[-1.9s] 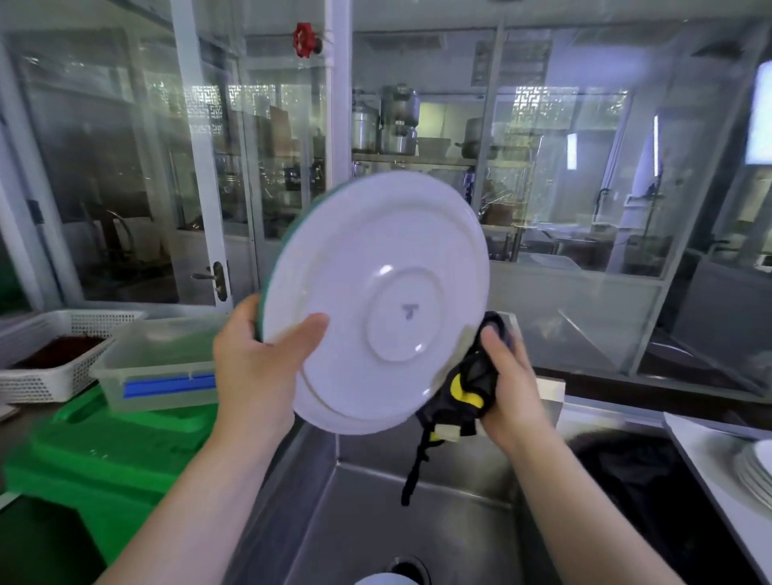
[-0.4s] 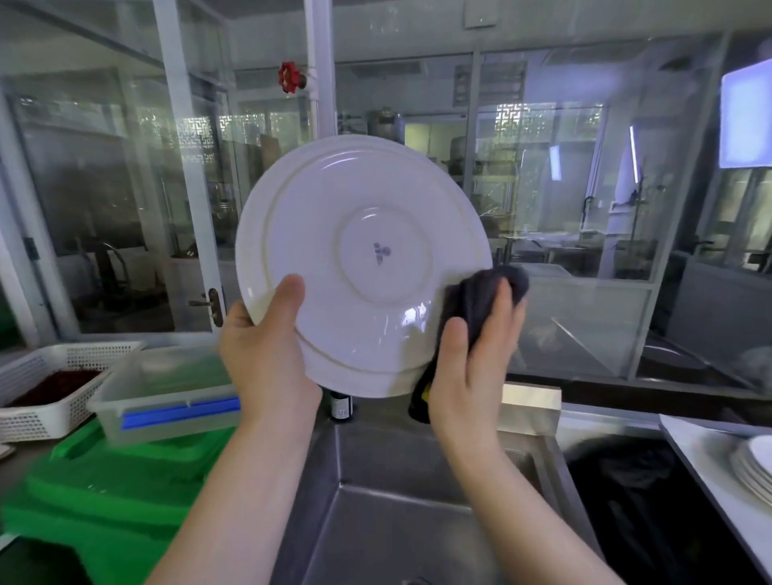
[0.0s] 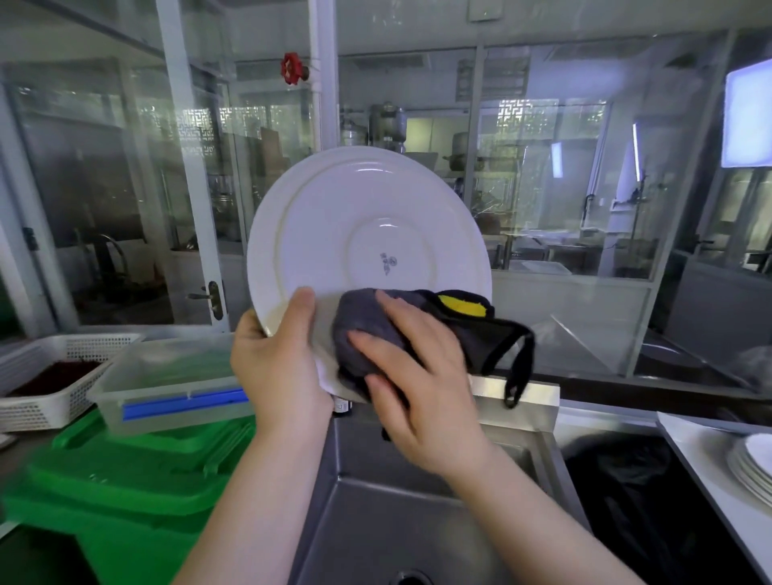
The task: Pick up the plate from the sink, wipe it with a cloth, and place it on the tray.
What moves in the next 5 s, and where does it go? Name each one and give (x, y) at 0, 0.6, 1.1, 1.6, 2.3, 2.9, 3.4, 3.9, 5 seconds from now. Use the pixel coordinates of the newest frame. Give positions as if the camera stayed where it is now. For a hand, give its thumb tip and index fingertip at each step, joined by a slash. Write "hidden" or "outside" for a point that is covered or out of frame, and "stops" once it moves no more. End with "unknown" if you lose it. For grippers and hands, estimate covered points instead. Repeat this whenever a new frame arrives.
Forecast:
teal and orange plate: (369, 273) (358, 286) (382, 310) (385, 322) (386, 345) (373, 340) (360, 332) (368, 324) (358, 261)
dark gray cloth with yellow patch: (416, 332) (427, 358) (427, 351) (447, 334) (415, 289) (384, 396) (450, 369) (475, 405) (473, 333)
left hand: (305, 291)/(297, 293) (291, 298)/(279, 302) (327, 317)/(312, 316) (332, 336)/(311, 324) (345, 347)/(324, 340) (327, 337)/(307, 343) (312, 335)/(292, 339) (297, 339)/(288, 337) (265, 289)/(260, 290)
right hand: (370, 359)/(357, 322) (415, 373)/(409, 337) (416, 369)/(401, 337) (438, 351)/(436, 314) (403, 307)/(399, 265) (390, 416)/(352, 397) (444, 387)/(433, 357) (460, 342)/(453, 336) (456, 282)/(480, 271)

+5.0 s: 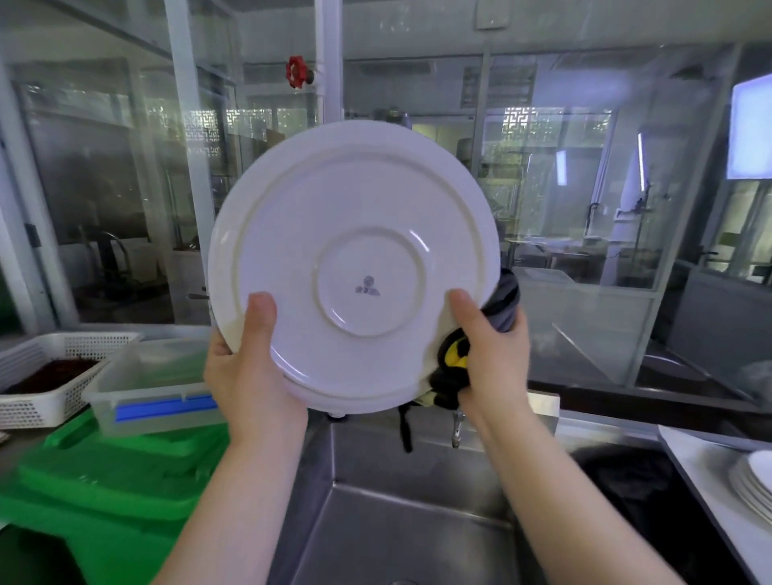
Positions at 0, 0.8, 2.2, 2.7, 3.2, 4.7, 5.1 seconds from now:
teal and orange plate: (355, 268) (372, 277) (373, 401) (393, 424) (408, 449) (493, 547) (535, 584)
dark gray cloth with yellow patch: (470, 344) (510, 311) (455, 428) (453, 411) (457, 438) outside outside
left hand: (259, 295)/(254, 295) (271, 290)/(268, 291) (330, 440)/(347, 428) (370, 501)/(375, 466) (405, 529)/(402, 488) outside/(500, 577) outside
right hand: (455, 292)/(480, 280) (480, 271)/(500, 247) (447, 458)/(427, 420) (426, 411)/(463, 380) (456, 426)/(458, 388) outside outside

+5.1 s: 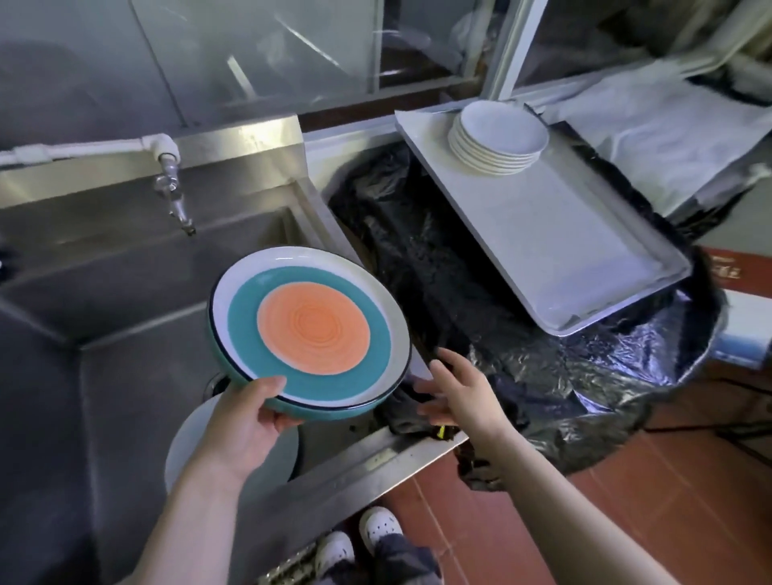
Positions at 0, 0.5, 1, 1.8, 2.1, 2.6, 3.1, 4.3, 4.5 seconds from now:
teal and orange plate: (310, 330) (412, 302) (546, 240) (534, 246) (535, 246) (533, 229) stops
left hand: (284, 379)/(290, 354) (386, 340)/(402, 314) (524, 250)/(522, 237) (507, 237)/(507, 221) (517, 241)/(511, 230) (517, 260)/(524, 235) (417, 334)/(413, 299) (118, 484)/(120, 466) (139, 491)/(136, 483)
right hand: (429, 362)/(430, 350) (487, 349)/(484, 340) (623, 267)/(624, 262) (594, 258)/(592, 254) (597, 261)/(597, 262) (581, 260)/(573, 242) (481, 296)/(466, 280) (277, 406)/(286, 393) (281, 421)/(286, 415)

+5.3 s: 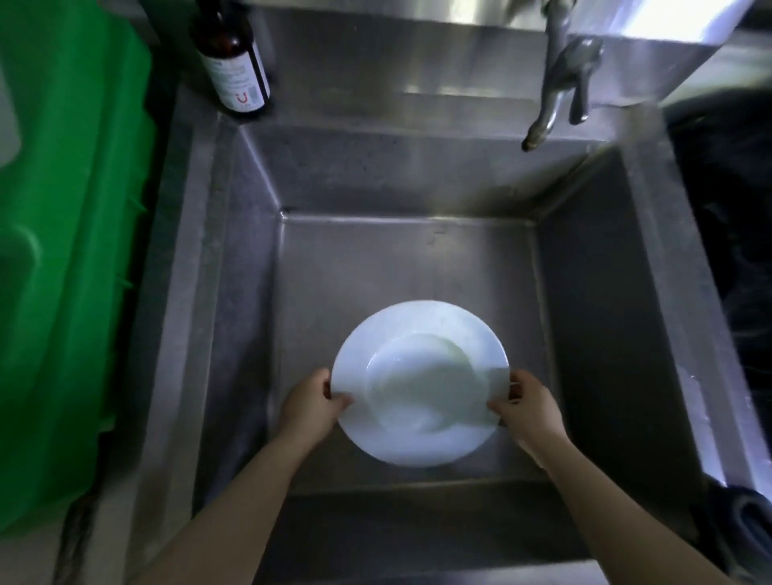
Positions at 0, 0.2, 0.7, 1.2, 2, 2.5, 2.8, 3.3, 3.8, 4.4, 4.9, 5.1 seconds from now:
dark gray cloth with yellow patch: (739, 531) (739, 531) (739, 531) (739, 531) (739, 531) (739, 531) (739, 531) (739, 531) (739, 531) (739, 531) (752, 545) outside
white wide-rimmed deep plate: (420, 382) (431, 335) hidden hidden hidden hidden hidden hidden hidden hidden outside outside
left hand: (351, 393)/(344, 380) (340, 352)/(330, 349) unknown
right hand: (488, 402)/(496, 379) (511, 359)/(525, 343) unknown

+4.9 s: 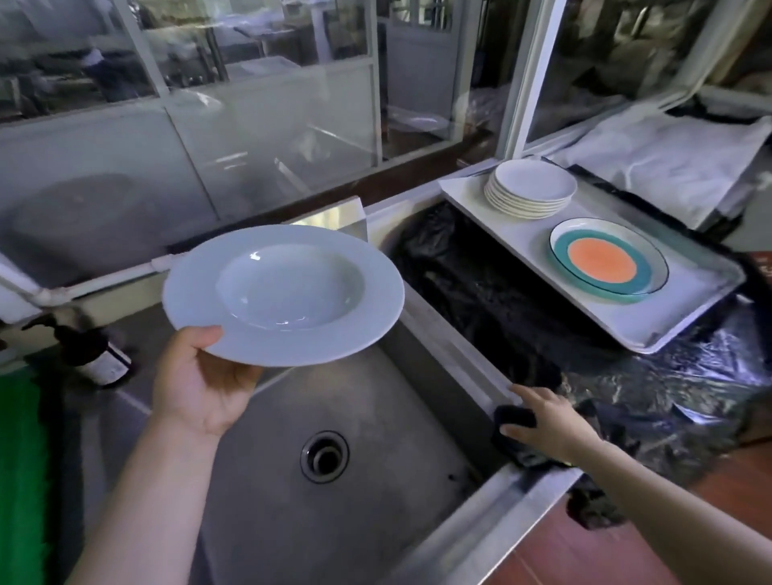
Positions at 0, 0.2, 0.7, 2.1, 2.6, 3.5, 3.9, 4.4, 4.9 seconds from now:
dark gray cloth with yellow patch: (528, 437) (554, 434) (466, 296) (179, 284) outside outside hidden (19, 289) outside
white wide-rimmed deep plate: (283, 293) (300, 295) (279, 284) (188, 318) (161, 333) (88, 360) (137, 345) outside (49, 370)
left hand: (223, 328)/(231, 281) (244, 328)/(253, 280) (240, 333)/(236, 277) (202, 410)/(170, 334) (177, 441)/(136, 354) (116, 456)/(68, 374) (144, 459)/(118, 360) (49, 463)/outside (41, 507)/outside
right hand: (501, 430)/(507, 387) (512, 442)/(499, 394) (442, 287)/(453, 252) (231, 258)/(201, 228) (33, 415)/outside (139, 331)/(46, 330) outside (206, 248)/(155, 237) (181, 216)/(126, 191)

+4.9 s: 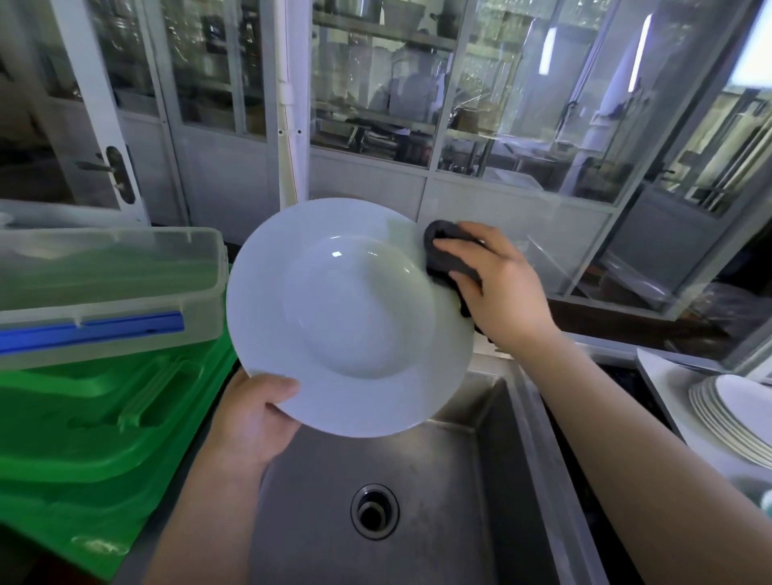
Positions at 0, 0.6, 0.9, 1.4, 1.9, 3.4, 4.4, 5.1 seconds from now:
dark gray cloth with yellow patch: (451, 257) (385, 323) (357, 307) (393, 354) (456, 377) (483, 251) (404, 291) (394, 310)
white wide-rimmed deep plate: (350, 316) (352, 312) (382, 328) (332, 306) (325, 302) (347, 204) (363, 256) (383, 252)
left hand: (295, 385)/(316, 321) (322, 386)/(339, 318) (335, 399)/(359, 340) (322, 381)/(321, 312) (310, 375)/(306, 304) (328, 279)/(326, 219) (353, 323)/(375, 278) (382, 331)/(397, 232)
right hand: (456, 272)/(439, 243) (400, 336)/(374, 303) (362, 321)/(341, 283) (389, 363)/(379, 321) (468, 345)/(470, 325) (458, 230)/(464, 182) (391, 279)/(387, 229) (358, 241)/(378, 224)

